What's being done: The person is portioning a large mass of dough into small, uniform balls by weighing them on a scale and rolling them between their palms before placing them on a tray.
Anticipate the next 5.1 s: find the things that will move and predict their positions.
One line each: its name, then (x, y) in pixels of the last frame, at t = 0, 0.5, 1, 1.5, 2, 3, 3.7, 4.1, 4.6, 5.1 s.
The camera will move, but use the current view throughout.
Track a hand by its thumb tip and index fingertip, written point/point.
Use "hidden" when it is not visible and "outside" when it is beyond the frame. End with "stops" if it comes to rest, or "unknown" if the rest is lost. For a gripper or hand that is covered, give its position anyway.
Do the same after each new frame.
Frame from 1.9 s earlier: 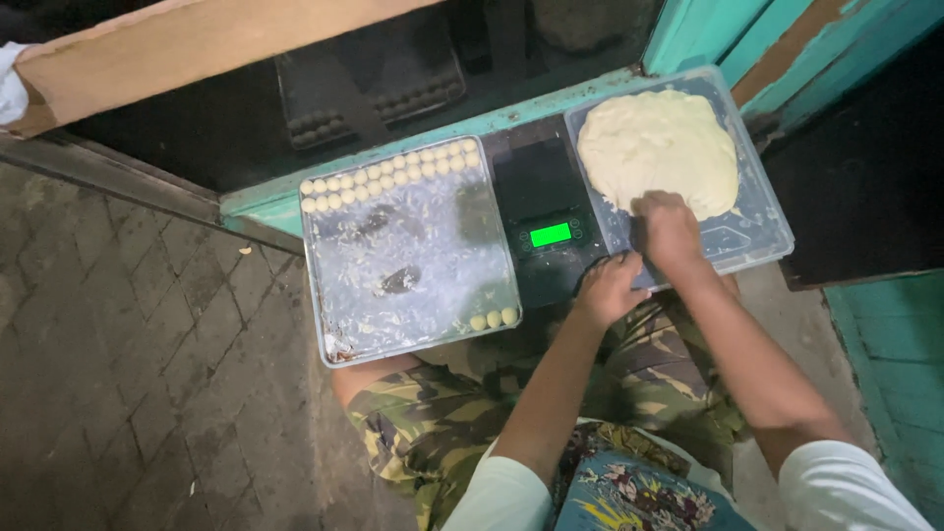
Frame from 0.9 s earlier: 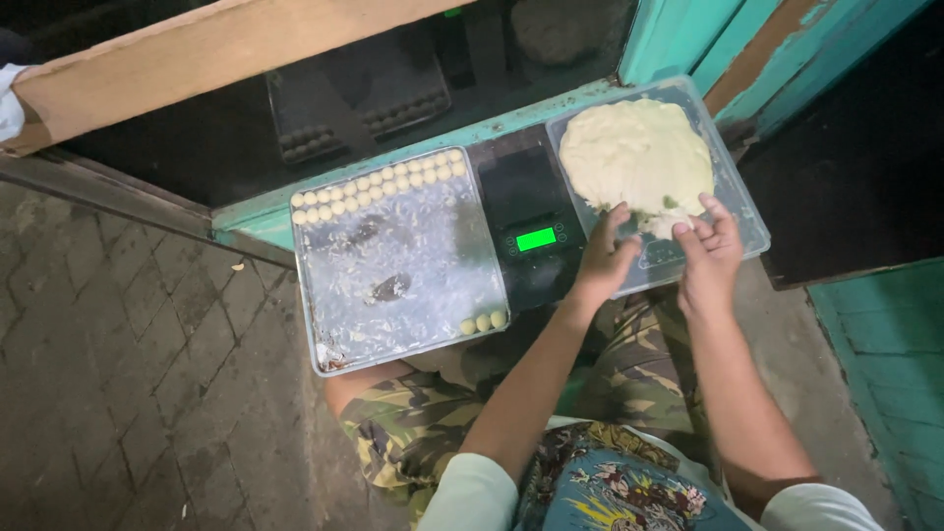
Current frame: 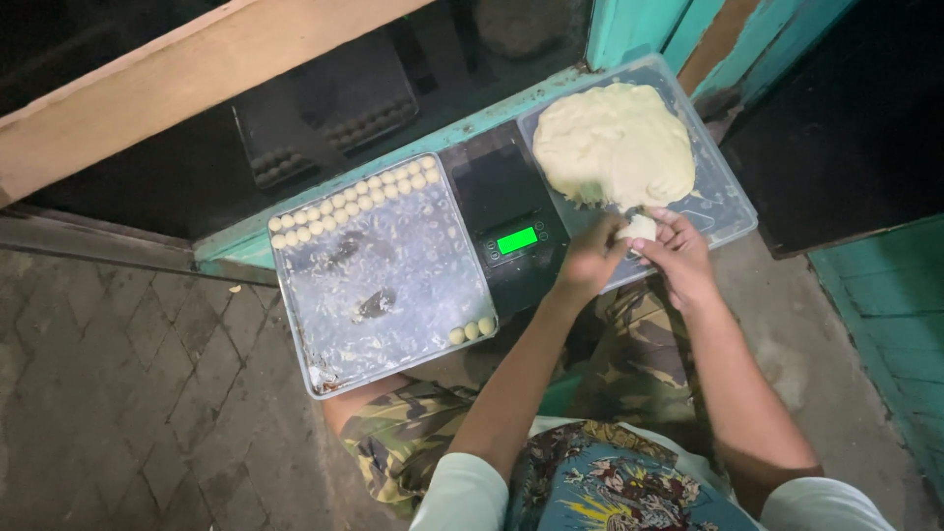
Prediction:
small dough portion (ball): (637, 229) (651, 235) (681, 225) (683, 223) (599, 227) (475, 206) (475, 206) (475, 206) (482, 200) (509, 211)
left hand: (633, 240)/(624, 223) (641, 238)/(634, 226) (628, 204)/(620, 199) (612, 208)/(616, 196) (580, 374)/(582, 352) (508, 382)/(506, 362) (509, 379)/(512, 380) (512, 383)/(511, 374) (516, 379)/(517, 370) (491, 204)/(482, 189)
right hand: (637, 241)/(651, 216) (639, 239)/(641, 237) (687, 230)/(683, 223) (697, 226)/(693, 219) (607, 238)/(612, 200) (531, 185)/(539, 176) (561, 221)/(562, 205) (482, 224)/(497, 190) (495, 210)/(493, 186) (511, 214)/(514, 186)

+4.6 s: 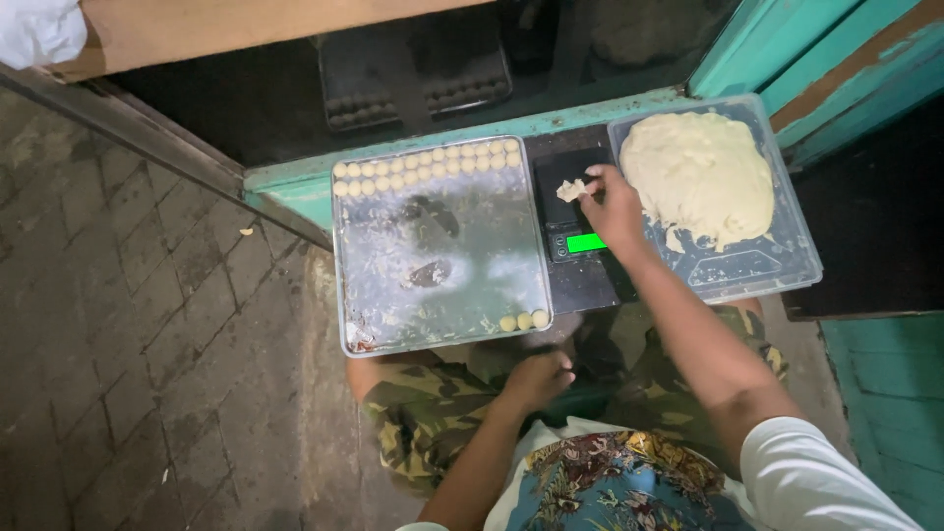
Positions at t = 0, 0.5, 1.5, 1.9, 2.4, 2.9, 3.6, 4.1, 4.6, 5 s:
small dough portion (ball): (572, 189) (600, 205) (589, 192) (569, 191) (569, 191) (566, 193) (564, 288) (607, 305) (586, 210) (598, 187)
left hand: (569, 373)/(568, 366) (597, 192)/(582, 177) (588, 185)/(601, 164) (590, 374)/(582, 379) (561, 366)/(555, 372) (554, 361)/(543, 372) (577, 302)/(562, 274) (603, 308)/(603, 308) (590, 201)/(585, 201) (598, 195)/(591, 185)
right hand: (584, 201)/(590, 177) (605, 208)/(614, 182) (717, 189)/(737, 177) (711, 191)/(714, 186) (615, 194)/(621, 175) (574, 211)/(584, 191) (579, 300)/(574, 262) (623, 320)/(629, 275) (725, 201)/(737, 190) (705, 205)/(732, 204)

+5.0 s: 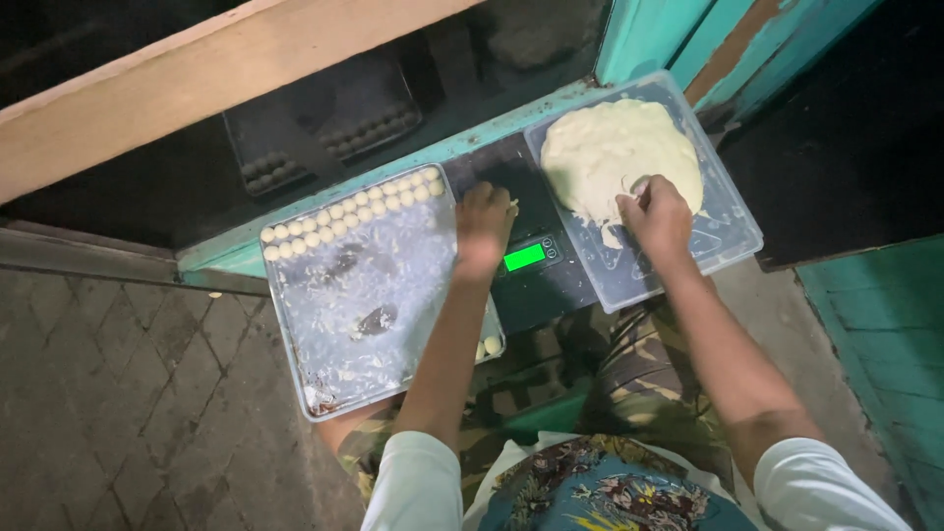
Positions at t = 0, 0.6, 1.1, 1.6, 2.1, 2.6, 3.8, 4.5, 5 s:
left hand: (515, 213)/(504, 206) (541, 317)/(536, 319) (524, 402)/(522, 401) (512, 398)/(515, 398) (515, 394)/(495, 409) (525, 357)/(511, 360) (541, 380)/(537, 367) (505, 394)/(502, 396) (504, 392)/(503, 396)
right hand: (618, 203)/(643, 197) (652, 248)/(671, 236) (620, 292)/(639, 287) (606, 261)/(609, 259) (522, 212)/(522, 201) (513, 209)/(518, 208) (596, 187)/(607, 173) (510, 200)/(519, 201) (488, 219)/(508, 189)

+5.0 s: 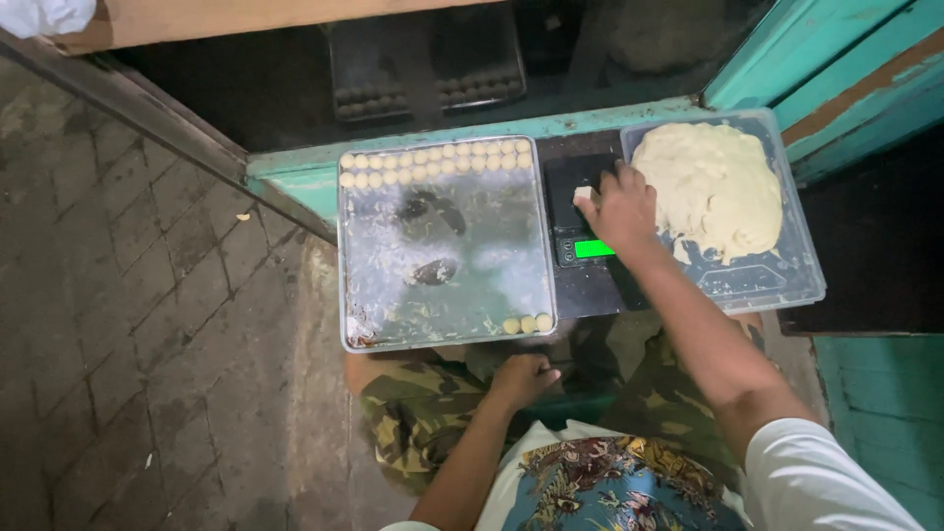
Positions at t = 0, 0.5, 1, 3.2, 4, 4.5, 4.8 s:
small dough portion (ball): (583, 195) (536, 296) (574, 435) (581, 407) (566, 372) (557, 349) (567, 353)
left hand: (548, 373)/(546, 377) (500, 329)/(532, 317) (499, 321)/(498, 326) (548, 368)/(583, 347) (541, 416)/(541, 365) (517, 298)/(575, 297) (523, 319)/(570, 320)
right hand: (578, 201)/(605, 177) (548, 301)/(545, 291) (546, 408)/(568, 320) (568, 363)/(559, 327) (541, 402)/(564, 326) (560, 377)/(557, 341) (559, 372)/(566, 337)

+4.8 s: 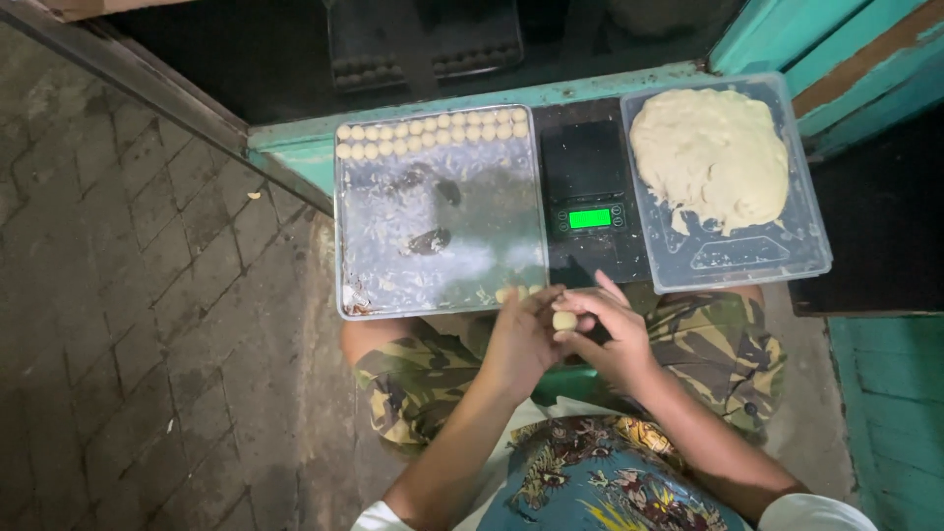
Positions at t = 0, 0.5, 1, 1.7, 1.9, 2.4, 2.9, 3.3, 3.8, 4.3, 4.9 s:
small dough portion (ball): (563, 320) (483, 304) (486, 294) stops
small ragged dough piece: hidden hidden hidden hidden hidden hidden hidden hidden hidden (753, 198) (715, 249)
left hand: (517, 284)/(567, 287) (490, 309)/(479, 294) (486, 300)/(484, 285) (539, 305)/(524, 296) (661, 329)/(652, 317) (694, 285)/(677, 269) (693, 284)/(678, 268) (695, 284)/(678, 267) (696, 283)/(679, 268) (696, 283)/(679, 270) (681, 255)/(686, 242)
right hand: (553, 338)/(561, 303) (586, 316)/(609, 274) (596, 306)/(612, 274) (666, 272)/(685, 255) (745, 245)/(781, 224) (684, 219)/(699, 211) (701, 204)/(724, 179) (708, 196)/(713, 183) (717, 200)/(715, 181) (750, 211)/(754, 200) (703, 258)/(710, 238)

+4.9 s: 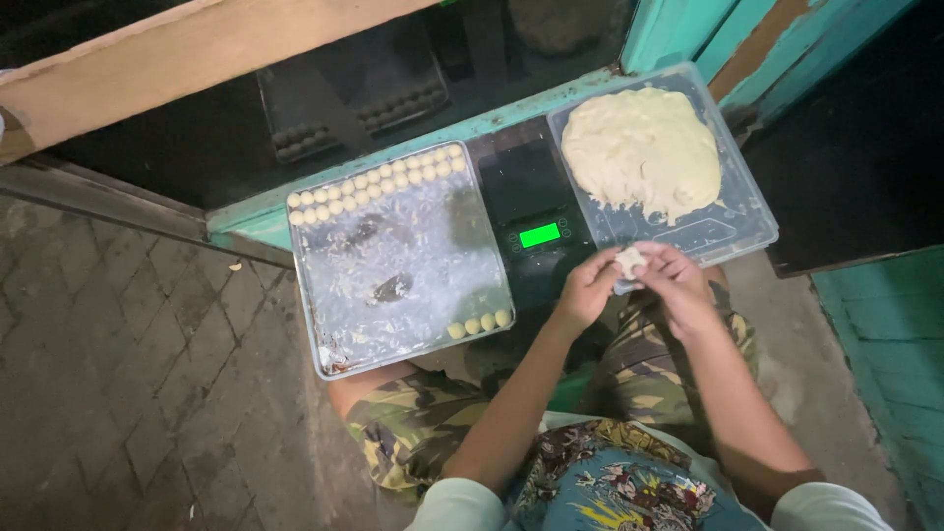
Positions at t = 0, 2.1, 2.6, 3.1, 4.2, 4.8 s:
small ragged dough piece: (630, 261) (502, 194) (502, 194) (502, 194) (506, 255) (504, 294)
left hand: (617, 265)/(621, 250) (608, 440)/(637, 382) unknown
right hand: (634, 265)/(638, 245) (651, 262)/(694, 240) (628, 276)/(665, 254) (615, 298)/(650, 252) (524, 256)/(519, 247) (627, 241)/(632, 238)

